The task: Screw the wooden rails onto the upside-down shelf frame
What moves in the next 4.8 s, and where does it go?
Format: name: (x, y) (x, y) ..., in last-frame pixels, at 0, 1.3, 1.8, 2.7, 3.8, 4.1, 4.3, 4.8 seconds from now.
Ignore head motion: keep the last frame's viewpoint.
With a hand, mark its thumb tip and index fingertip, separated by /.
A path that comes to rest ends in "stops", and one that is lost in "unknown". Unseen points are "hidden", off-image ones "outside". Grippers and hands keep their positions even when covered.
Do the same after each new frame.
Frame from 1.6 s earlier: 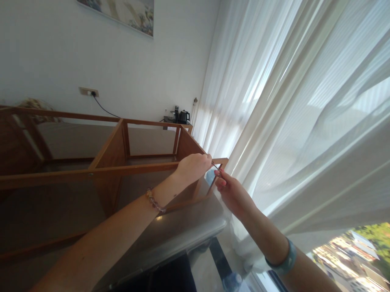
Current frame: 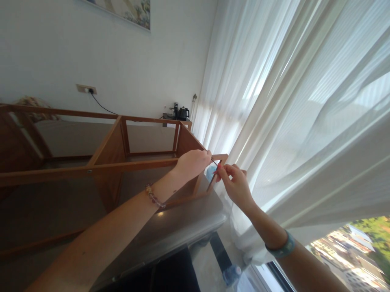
left hand: (210, 160)/(204, 159) (210, 161)/(204, 159) (211, 161)/(204, 159) (210, 164)/(204, 159) (210, 163)/(205, 158) (210, 164)/(205, 158) (211, 164)/(205, 158) (205, 185)/(219, 170)
right hand: (219, 165)/(217, 177) (224, 165)/(215, 172) (218, 168)/(222, 176) (215, 167)/(223, 178) (216, 165)/(221, 178) (216, 163)/(217, 181) (227, 162)/(225, 184) (221, 195)/(217, 219)

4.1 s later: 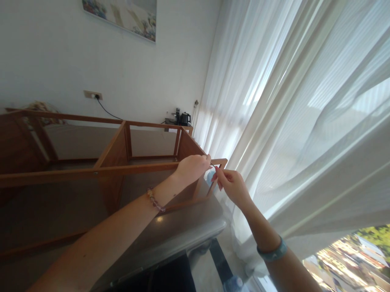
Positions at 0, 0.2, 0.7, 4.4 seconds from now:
left hand: (210, 168)/(205, 162) (211, 168)/(204, 163) (204, 189)/(217, 173) unknown
right hand: (215, 167)/(216, 185) (225, 166)/(223, 187) (219, 199)/(216, 223) unknown

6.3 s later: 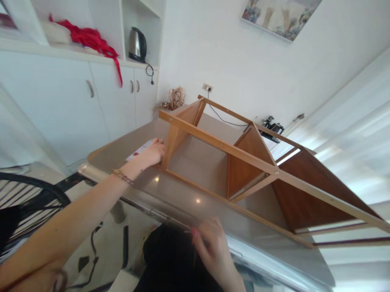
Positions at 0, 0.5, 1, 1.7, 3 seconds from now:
small metal hex key: (195, 253) (213, 265) hidden hidden hidden
right hand: (195, 229)/(197, 244) (220, 241)/(220, 255) (286, 272)/(275, 279) (341, 285)/(331, 279) (306, 252)/(301, 254)

